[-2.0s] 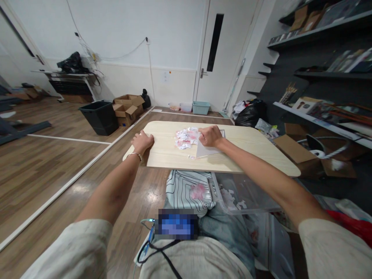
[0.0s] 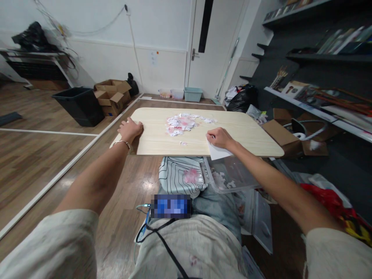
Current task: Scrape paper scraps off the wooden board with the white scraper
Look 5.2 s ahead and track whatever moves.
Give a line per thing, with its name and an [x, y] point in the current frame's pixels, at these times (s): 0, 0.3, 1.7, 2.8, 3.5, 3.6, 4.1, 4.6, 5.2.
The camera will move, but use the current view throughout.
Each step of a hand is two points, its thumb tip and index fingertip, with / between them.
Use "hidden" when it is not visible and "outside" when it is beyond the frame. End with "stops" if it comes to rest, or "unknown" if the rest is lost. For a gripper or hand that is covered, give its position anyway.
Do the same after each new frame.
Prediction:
white scraper card: [220, 147] [220, 147] [219, 147] [213, 135] [214, 139] [214, 139] [221, 138] [222, 137] [221, 141]
right hand: [207, 135]/[213, 140] [207, 132]/[216, 139] [206, 130]/[212, 137] [202, 118]/[208, 126] [205, 136]/[213, 140] [205, 138]/[212, 140] [216, 141]/[225, 141] [226, 141]/[232, 140] [226, 143]/[229, 146]

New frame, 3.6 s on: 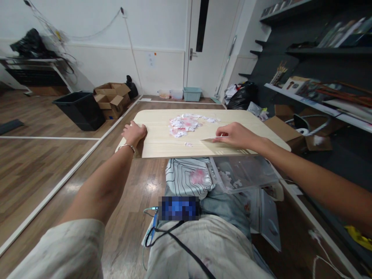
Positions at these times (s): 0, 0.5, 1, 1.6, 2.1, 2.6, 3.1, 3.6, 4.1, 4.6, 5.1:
white scraper card: [219, 139] [226, 138] [227, 136] [226, 141] [209, 146] [204, 145] [217, 145] [211, 140] [212, 141] [235, 141] [241, 132]
right hand: [210, 139]/[217, 140] [221, 141]/[230, 141] [230, 140]/[237, 139] [231, 143]/[234, 146] [218, 149]/[207, 144] [214, 147]/[205, 143] [229, 148]/[218, 143] [220, 141]/[210, 142] [221, 147]/[214, 146] [244, 145]/[248, 146] [243, 136]/[243, 132]

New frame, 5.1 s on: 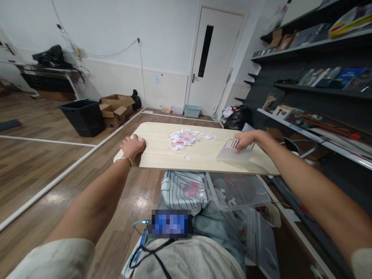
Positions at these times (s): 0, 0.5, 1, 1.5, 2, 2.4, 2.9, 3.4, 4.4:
white scraper card: [235, 150] [228, 148] [233, 158] [221, 163] [214, 166] [210, 166] [210, 167] [211, 168] [213, 168]
right hand: [237, 154]/[238, 150] [228, 153]/[225, 146] [227, 162]/[232, 157] [214, 165]/[220, 162] [206, 168]/[213, 163] [204, 167]/[213, 164] [205, 169]/[215, 167] [206, 170]/[213, 167] [206, 166]/[213, 165]

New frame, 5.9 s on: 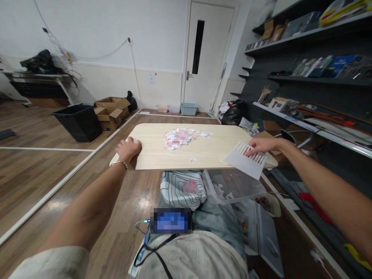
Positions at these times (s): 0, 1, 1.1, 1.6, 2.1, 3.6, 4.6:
white scraper card: [246, 160] [227, 149] [227, 149] [233, 161] [229, 152] [215, 151] [215, 151]
right hand: [243, 157]/[247, 158] [230, 149]/[235, 151] [230, 150]/[235, 152] [236, 164]/[244, 166] [232, 153]/[236, 157] [216, 152]/[215, 151] [213, 154]/[214, 152]

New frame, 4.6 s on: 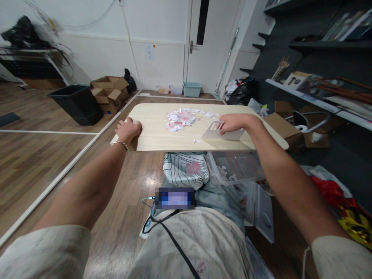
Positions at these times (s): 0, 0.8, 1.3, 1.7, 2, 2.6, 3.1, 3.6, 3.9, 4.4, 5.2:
white scraper card: [221, 132] [217, 132] [218, 135] [219, 134] [219, 134] [220, 134] [220, 134] [220, 139] [217, 145] [223, 139] [234, 133]
right hand: [219, 135]/[219, 133] [214, 139]/[219, 138] [215, 142]/[222, 140] [217, 139]/[224, 139] [218, 141]/[227, 138] [218, 140]/[228, 138] [218, 140]/[228, 138] [220, 145]/[220, 145] [228, 151]/[213, 143] [224, 145]/[216, 134] [233, 136]/[224, 130]

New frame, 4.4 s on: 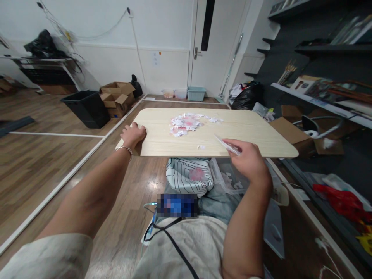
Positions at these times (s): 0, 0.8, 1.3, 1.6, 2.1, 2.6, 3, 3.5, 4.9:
white scraper card: [228, 146] [239, 140] [229, 148] [226, 150] [231, 149] [245, 148] [234, 144] [233, 148] [238, 154]
flat white paper scrap: [202, 147] [202, 147] [202, 147] [203, 147] [206, 147] [223, 148] [222, 148] [222, 149] hidden
right hand: [228, 151]/[220, 140] [238, 143]/[229, 137] [232, 161]/[216, 150] [230, 161]/[216, 152] [238, 160]/[220, 151] [257, 155]/[240, 145] [244, 149]/[229, 143] [244, 152]/[230, 148] [251, 162]/[232, 154]

